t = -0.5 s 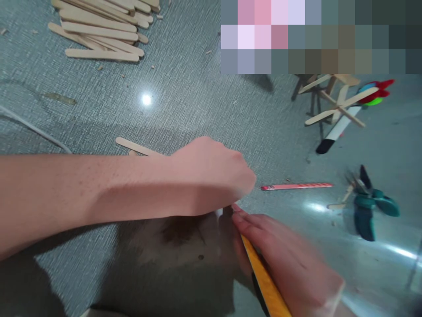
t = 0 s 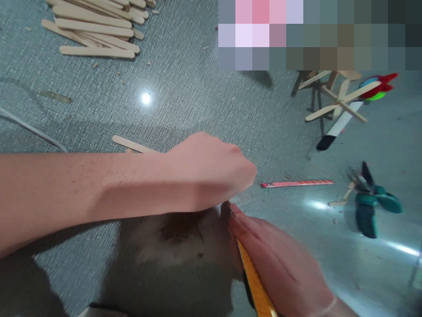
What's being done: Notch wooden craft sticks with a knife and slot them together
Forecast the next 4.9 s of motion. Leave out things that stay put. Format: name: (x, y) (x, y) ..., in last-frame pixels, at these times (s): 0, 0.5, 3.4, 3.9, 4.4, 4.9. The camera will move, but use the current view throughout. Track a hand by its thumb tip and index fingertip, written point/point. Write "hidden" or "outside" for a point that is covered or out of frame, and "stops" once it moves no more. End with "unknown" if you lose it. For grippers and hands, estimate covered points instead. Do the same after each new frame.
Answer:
yellow and black utility knife: (253, 277) (274, 269) hidden hidden (270, 274) (308, 263)
right hand: (240, 237)/(218, 218) (239, 233)/(227, 218) unknown

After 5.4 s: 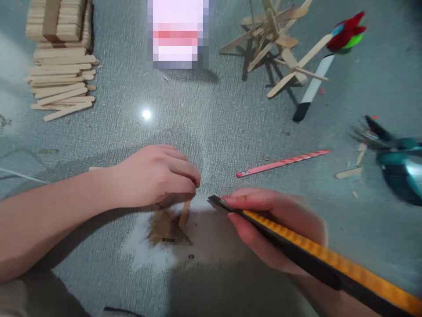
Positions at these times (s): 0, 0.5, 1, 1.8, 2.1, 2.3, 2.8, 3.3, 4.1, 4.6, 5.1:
yellow and black utility knife: (313, 255) (302, 248) (323, 252) (284, 255) (268, 254) (262, 252) (258, 249) (255, 248) (255, 250) (255, 248) (257, 247)
notched wooden craft stick: (187, 207) (189, 200) (198, 198) (209, 196) (209, 194) (210, 194) (209, 190) (208, 190) (210, 186) stops
left hand: (190, 185)/(193, 201) (185, 171)/(180, 174) (178, 194)/(181, 192) (192, 215)/(194, 213) (192, 224)/(193, 218) (195, 228)/(193, 222) (197, 227)/(196, 220) (197, 225)/(198, 215) (195, 220)/(194, 219) (195, 212)/(194, 212) (194, 207)/(188, 218)
right hand: (233, 212)/(228, 208) (232, 214)/(226, 208) (239, 208)/(238, 203) (232, 215)/(227, 209) (230, 217)/(221, 212) (229, 218)/(218, 213) (226, 213)/(215, 209) (227, 216)/(216, 210) (226, 217)/(215, 210) (225, 212)/(215, 207) (225, 210)/(216, 206)

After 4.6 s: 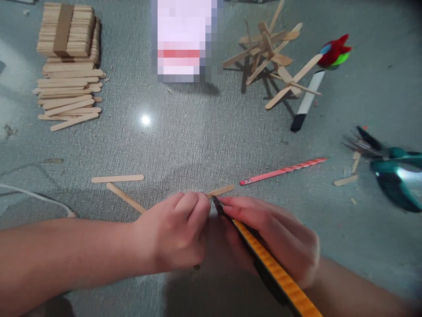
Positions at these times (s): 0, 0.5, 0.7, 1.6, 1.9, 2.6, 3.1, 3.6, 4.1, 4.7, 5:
yellow and black utility knife: (264, 259) (265, 258) (265, 258) (267, 261) (268, 261) (297, 257) (276, 256) (268, 258) (266, 260) (279, 260) (290, 259)
left hand: (201, 222)/(200, 221) (200, 217)/(194, 228) (201, 217)/(194, 227) (204, 218)/(201, 222) (207, 219)/(201, 224) (209, 207)/(198, 224) (207, 212)/(199, 223) (210, 215)/(201, 221) (210, 212)/(200, 219) (203, 210)/(225, 188) (202, 209)/(230, 188)
right hand: (231, 221)/(222, 216) (231, 219)/(222, 215) (231, 219)/(223, 214) (230, 219)/(225, 222) (229, 219)/(226, 224) (242, 213)/(242, 209) (233, 215)/(226, 215) (229, 218)/(225, 223) (231, 218)/(227, 224) (229, 216)/(228, 223) (233, 214)/(229, 215)

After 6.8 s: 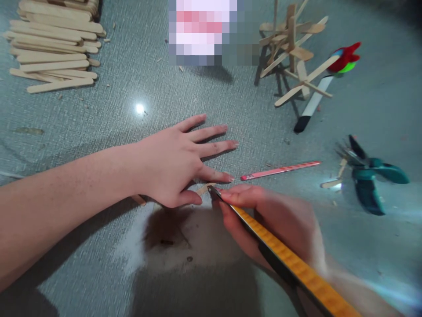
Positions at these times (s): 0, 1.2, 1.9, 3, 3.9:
yellow and black utility knife: (282, 254) (291, 251) (291, 254) (295, 255) (279, 253)
right hand: (225, 207)/(222, 212) (227, 203)/(228, 204) (225, 204)/(227, 204) (228, 206)/(226, 204) (224, 207)/(222, 209)

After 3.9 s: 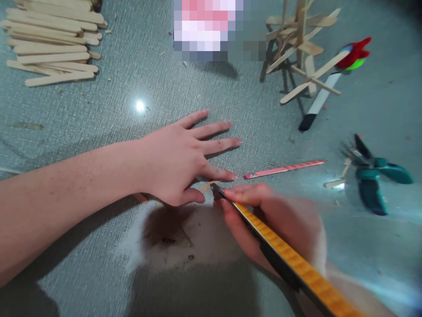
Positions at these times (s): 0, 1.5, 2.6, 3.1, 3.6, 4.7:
yellow and black utility knife: (285, 253) (318, 249) (337, 250) (277, 251) (268, 249) (259, 250)
notched wooden craft stick: (206, 188) (213, 185) (202, 189) (200, 195) stops
left hand: (200, 197)/(234, 179) (215, 203)/(222, 166) (198, 209)/(215, 188) (195, 212)/(219, 186) stops
right hand: (228, 205)/(227, 208) (244, 203)/(248, 199) (245, 206)/(250, 205) (225, 210)/(221, 212) (223, 212)/(214, 214) (220, 217)/(212, 219)

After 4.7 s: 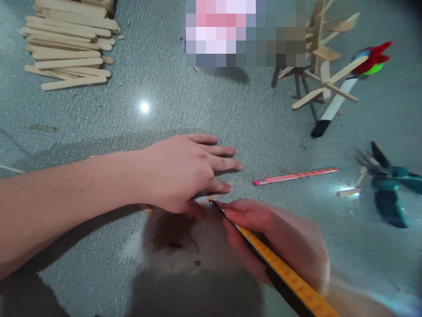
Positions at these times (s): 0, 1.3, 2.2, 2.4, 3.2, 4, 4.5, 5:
yellow and black utility knife: (272, 261) (277, 261) (268, 263) (267, 262) (275, 261) (276, 260) (272, 262) (265, 268)
left hand: (201, 217)/(227, 195) (200, 216)/(227, 192) (201, 214)/(222, 192) (202, 215)/(220, 192) (201, 214)/(218, 193) (201, 214)/(218, 192) (203, 211)/(218, 193) (200, 212)/(224, 192)
right hand: (229, 224)/(222, 226) (233, 219)/(228, 219) (230, 220)/(230, 231) (228, 222)/(229, 235) (233, 216)/(225, 222) (231, 217)/(228, 219) (228, 219)/(226, 228) (226, 223)/(223, 230)

